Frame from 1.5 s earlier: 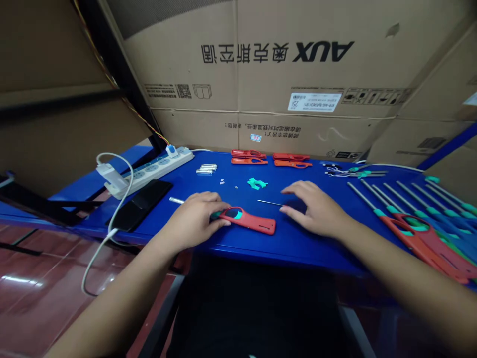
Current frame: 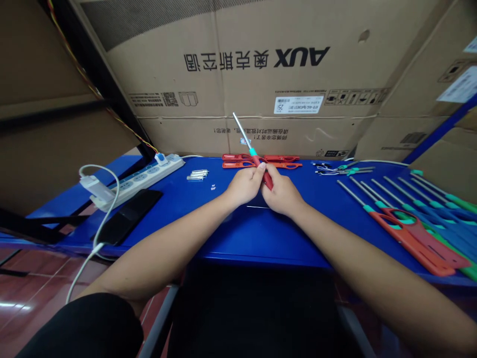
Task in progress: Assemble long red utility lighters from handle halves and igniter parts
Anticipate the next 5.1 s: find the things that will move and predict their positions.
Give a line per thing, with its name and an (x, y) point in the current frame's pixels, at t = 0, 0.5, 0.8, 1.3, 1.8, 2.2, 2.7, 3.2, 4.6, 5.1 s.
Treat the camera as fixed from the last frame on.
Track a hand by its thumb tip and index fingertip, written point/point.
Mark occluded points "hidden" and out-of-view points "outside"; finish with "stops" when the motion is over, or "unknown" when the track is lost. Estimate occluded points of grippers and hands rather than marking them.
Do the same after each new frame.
assembled red utility lighter: (262, 170) (264, 179) (265, 170) (261, 178) (262, 177) (259, 180) (269, 187) (358, 238) (389, 230) (392, 225)
left hand: (264, 163)/(261, 185) (270, 167)/(259, 188) (271, 166)/(262, 187) (264, 179)/(255, 192) (265, 171)/(256, 190) (264, 171)/(257, 188) (275, 173)/(267, 195) (273, 168)/(267, 189) (260, 161)/(254, 177) (258, 162)/(254, 175)
right hand: (261, 183)/(257, 172) (264, 170)/(263, 182) (267, 172)/(264, 187) (250, 216)/(254, 167) (258, 205)/(259, 176) (251, 207)/(255, 176) (267, 216)/(264, 179) (370, 266)/(354, 231) (390, 236)/(382, 227) (386, 230)/(376, 220)

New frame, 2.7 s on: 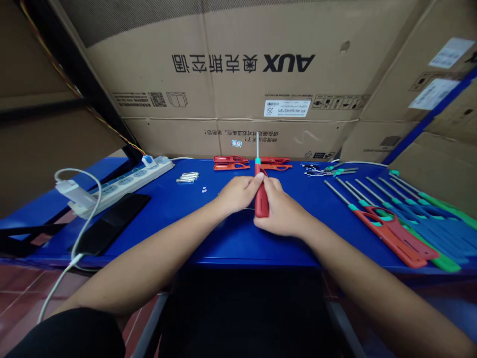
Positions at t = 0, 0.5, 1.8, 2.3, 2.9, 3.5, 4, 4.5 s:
assembled red utility lighter: (260, 189) (344, 236) (372, 228) (375, 223) (369, 222) stops
left hand: (265, 175)/(258, 196) (263, 170)/(258, 191) (250, 163)/(245, 179) (249, 165)/(245, 177) (207, 145)/(208, 155) (222, 171)/(220, 163) (224, 173)/(221, 166) (220, 162)/(217, 157)
right hand: (258, 218)/(255, 181) (355, 262)/(340, 229) (372, 233)/(365, 225) (369, 227)/(360, 218) (329, 172)/(324, 170) (283, 170)/(284, 162) (276, 174)/(277, 167) (275, 167)/(276, 160)

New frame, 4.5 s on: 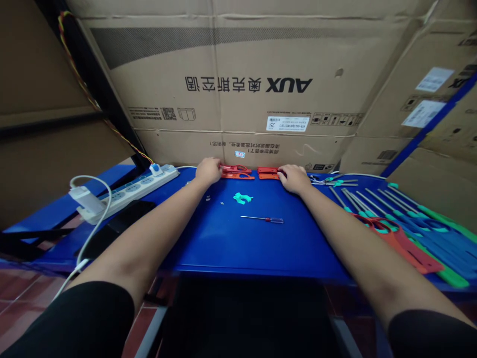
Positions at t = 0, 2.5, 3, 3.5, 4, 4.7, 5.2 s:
red handle half: hidden (250, 238) (248, 240) (249, 240) (250, 241) (268, 169) (276, 167)
left hand: (224, 171)/(222, 166) (229, 248)/(229, 237) (226, 246)/(230, 229) (226, 247)/(229, 229) (221, 240)/(227, 225) (224, 171)/(221, 167) (224, 176)/(223, 175)

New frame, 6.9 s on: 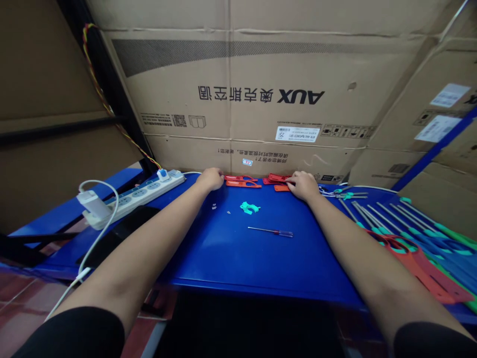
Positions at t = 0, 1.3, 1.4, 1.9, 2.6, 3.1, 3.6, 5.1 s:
red handle half: (280, 179) (269, 179) (276, 175) (285, 179) stops
orange-red handle half: (243, 184) (243, 184) (243, 184) (243, 184) (248, 202) (256, 254) stops
wired igniter with metal tube and green collar: hidden hidden hidden hidden (342, 191) (343, 190) (301, 234) (280, 245)
right hand: (286, 183)/(286, 176) (275, 185)/(275, 178) (280, 182)/(281, 175) (292, 185)/(291, 180) (335, 192)/(336, 190) (342, 190)/(341, 185) (308, 236)/(303, 236) (290, 250)/(273, 244)

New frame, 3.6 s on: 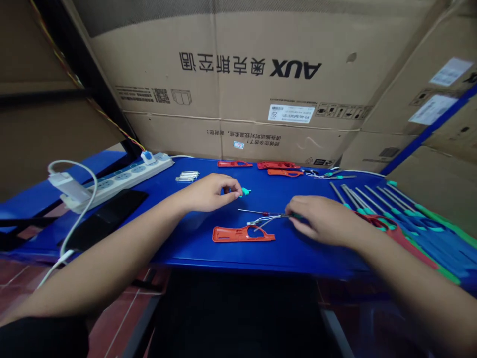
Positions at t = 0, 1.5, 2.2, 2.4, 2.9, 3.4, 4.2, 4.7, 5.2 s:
orange-red handle half: (243, 235) (244, 236) (243, 237) (243, 235) (246, 237) (249, 237) (262, 236) stops
wired igniter with metal tube and green collar: (289, 216) (267, 226) (270, 226) (270, 229) (270, 232) (268, 236) (280, 237) stops
left hand: (243, 195)/(242, 197) (232, 241)/(236, 233) (236, 259)/(239, 221) (237, 240)/(243, 223) (252, 242)/(255, 231) (252, 239)/(258, 236) (269, 236)/(272, 237) (269, 242)/(276, 237) (265, 241)/(272, 236)
right hand: (295, 217)/(291, 218) (276, 230)/(260, 224) (281, 229)/(267, 223) (280, 232)/(268, 225) (281, 237)/(268, 232) (277, 240)/(261, 236) (284, 237)/(274, 236) (286, 239)/(278, 239) (283, 239)/(279, 240)

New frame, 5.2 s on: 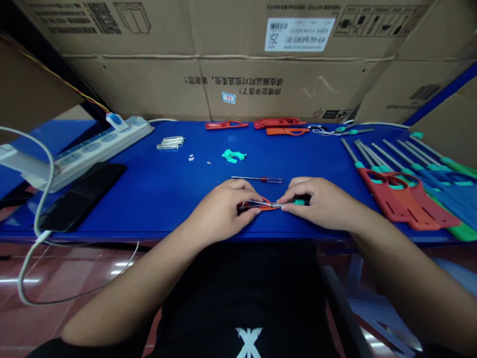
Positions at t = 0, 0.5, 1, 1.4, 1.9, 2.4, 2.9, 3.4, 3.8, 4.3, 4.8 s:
orange-red handle half: (255, 205) (245, 206) (245, 206) (245, 206) (244, 205) (245, 205) (245, 206) (245, 207) (245, 207) (241, 209) (239, 211)
wired igniter with metal tube and green collar: (282, 205) (280, 206) (278, 206) (278, 206) (278, 205) (277, 206) (277, 205) (277, 206) (277, 207) (264, 203) (261, 204)
left hand: (261, 209)/(270, 203) (244, 210)/(248, 198) (236, 199)/(238, 200) (234, 200)/(240, 197) (235, 197)/(248, 196) (237, 205)/(247, 204) (236, 206)/(246, 203) (236, 207)/(248, 205) (237, 206)/(248, 207) (233, 207)/(242, 197) (226, 210)/(247, 198)
right hand: (283, 206)/(278, 206) (281, 205)/(278, 208) (279, 205)/(276, 208) (279, 205)/(277, 207) (278, 205)/(277, 208) (279, 205)/(277, 207) (279, 206)/(277, 208) (279, 205)/(277, 208) (279, 206)/(277, 207) (256, 204)/(254, 207) (251, 206)/(250, 210)

